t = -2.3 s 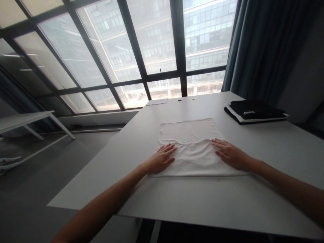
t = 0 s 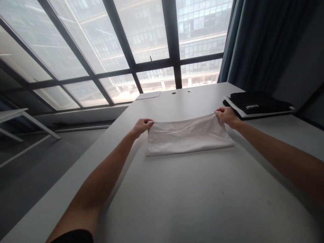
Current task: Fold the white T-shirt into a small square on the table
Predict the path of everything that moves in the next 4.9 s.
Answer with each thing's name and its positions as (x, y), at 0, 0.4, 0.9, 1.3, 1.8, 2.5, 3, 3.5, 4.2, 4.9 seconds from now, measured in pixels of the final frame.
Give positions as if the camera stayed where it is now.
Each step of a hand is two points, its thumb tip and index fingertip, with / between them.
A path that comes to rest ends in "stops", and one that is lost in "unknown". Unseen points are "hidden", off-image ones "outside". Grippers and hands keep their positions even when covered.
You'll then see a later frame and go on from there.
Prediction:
left hand: (156, 124)/(155, 123) (156, 124)/(156, 125) (180, 128)/(179, 123) (180, 133)/(178, 127) (173, 129)/(171, 124) (188, 137)/(187, 130) (170, 129)/(167, 124) (184, 131)/(181, 125) (198, 128)/(193, 122) (198, 128)/(194, 122)
right hand: (215, 113)/(213, 114) (213, 115)/(212, 116) (195, 122)/(194, 119) (196, 127)/(199, 122) (199, 125)/(200, 119) (190, 135)/(188, 129) (206, 124)/(207, 119) (213, 118)/(211, 113) (218, 117)/(218, 118) (215, 127)/(216, 125)

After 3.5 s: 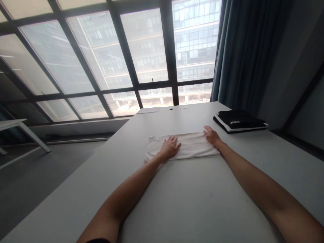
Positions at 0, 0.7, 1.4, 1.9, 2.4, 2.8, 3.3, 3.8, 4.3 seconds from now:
white T-shirt: (183, 146) (183, 146) (181, 147) (175, 147) (171, 146) (167, 145) (164, 148) stops
left hand: (180, 143)/(177, 137) (192, 141)/(188, 135) (192, 140)/(189, 135) (190, 131)/(191, 133) unknown
right hand: (205, 132)/(204, 128) (209, 131)/(209, 132) (206, 140)/(207, 138) (189, 140)/(187, 140) (198, 131)/(196, 130) (176, 156)/(174, 138) (181, 158)/(171, 149) (180, 159)/(170, 152) (179, 160)/(169, 155)

